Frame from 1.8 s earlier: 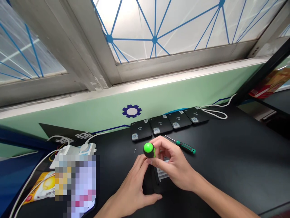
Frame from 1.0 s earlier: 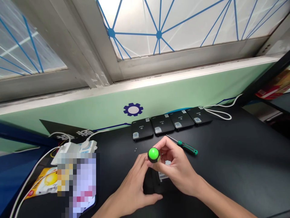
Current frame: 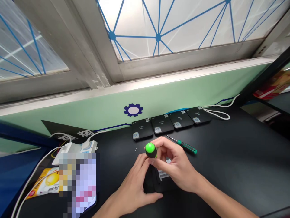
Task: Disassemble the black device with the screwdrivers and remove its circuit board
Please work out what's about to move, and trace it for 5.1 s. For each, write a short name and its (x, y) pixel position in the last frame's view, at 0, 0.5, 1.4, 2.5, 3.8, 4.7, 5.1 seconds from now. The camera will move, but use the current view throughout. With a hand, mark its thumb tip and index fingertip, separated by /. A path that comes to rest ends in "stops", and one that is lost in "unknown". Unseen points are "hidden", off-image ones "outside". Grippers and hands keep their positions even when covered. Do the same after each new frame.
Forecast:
right hand: (148, 160)/(150, 154) (146, 167)/(152, 154) (146, 165)/(152, 151) (147, 162)/(155, 153) (148, 162)/(152, 148) (154, 156)/(150, 147) (147, 166)/(151, 151)

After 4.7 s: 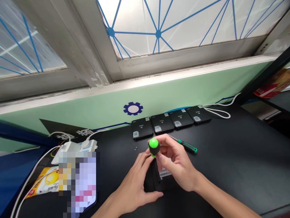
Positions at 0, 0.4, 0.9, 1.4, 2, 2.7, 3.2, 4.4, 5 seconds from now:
black screwdriver with a bright green cap: (154, 148) (150, 154) (152, 148) (154, 148) (155, 147) (163, 138) (161, 140) (158, 145) (158, 146)
right hand: (154, 155)/(150, 146) (147, 165)/(151, 150) (149, 161)/(150, 148) (150, 157)/(151, 151) (150, 157)/(147, 152) (156, 148)/(152, 143) (155, 150)/(152, 144) (152, 152)/(149, 147) (153, 153)/(148, 149)

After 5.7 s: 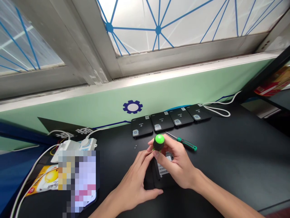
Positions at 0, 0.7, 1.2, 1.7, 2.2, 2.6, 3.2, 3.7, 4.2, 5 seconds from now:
right hand: (152, 152)/(149, 147) (148, 156)/(155, 151) (152, 153)/(151, 144) (149, 152)/(152, 150) (150, 152)/(150, 145) (153, 151)/(150, 143) (150, 151)/(151, 144) (151, 152)/(152, 144) (150, 152)/(151, 144) (149, 155)/(158, 150)

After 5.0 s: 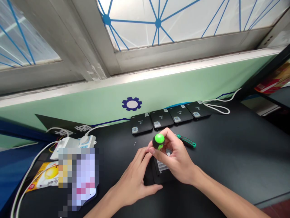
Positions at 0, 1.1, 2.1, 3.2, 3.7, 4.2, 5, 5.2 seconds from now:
black screwdriver with a bright green cap: (159, 143) (152, 142) (153, 140) (153, 142) (152, 143) (149, 154) (151, 142) (153, 147)
right hand: (148, 152)/(157, 147) (149, 151)/(153, 143) (152, 149)/(150, 143) (151, 150)/(148, 145) (151, 152)/(148, 146) (146, 160)/(147, 147) (146, 160)/(148, 143) (146, 159)/(155, 146)

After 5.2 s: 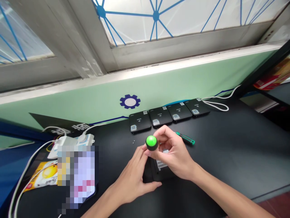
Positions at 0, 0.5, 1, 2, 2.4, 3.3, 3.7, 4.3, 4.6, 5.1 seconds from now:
black screwdriver with a bright green cap: (152, 145) (146, 136) (155, 141) (148, 141) (148, 137) (150, 136) (151, 139) (151, 139) (151, 135) (154, 140)
right hand: (144, 157)/(153, 144) (150, 145)/(146, 136) (144, 155)/(155, 141) (144, 154)/(150, 138) (149, 146)/(144, 140) (146, 148)/(146, 145) (146, 150)/(144, 138) (145, 150)/(149, 144) (150, 143)/(144, 138) (145, 153)/(153, 142)

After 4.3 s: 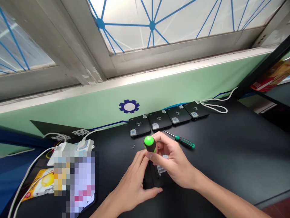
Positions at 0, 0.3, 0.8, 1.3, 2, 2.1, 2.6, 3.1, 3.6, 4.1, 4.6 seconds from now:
black screwdriver with a bright green cap: (150, 145) (150, 140) (153, 146) (151, 143) (151, 142) (151, 143) (152, 144) (152, 145) (146, 154) (148, 153) (148, 152)
right hand: (144, 156)/(148, 150) (149, 149)/(143, 144) (144, 159)/(152, 148) (146, 154)/(149, 149) (147, 152)/(146, 147) (147, 152)/(146, 147) (147, 153)/(146, 148) (148, 154)/(146, 151) (145, 163)/(145, 161) (144, 160)/(145, 160) (145, 160)/(145, 158)

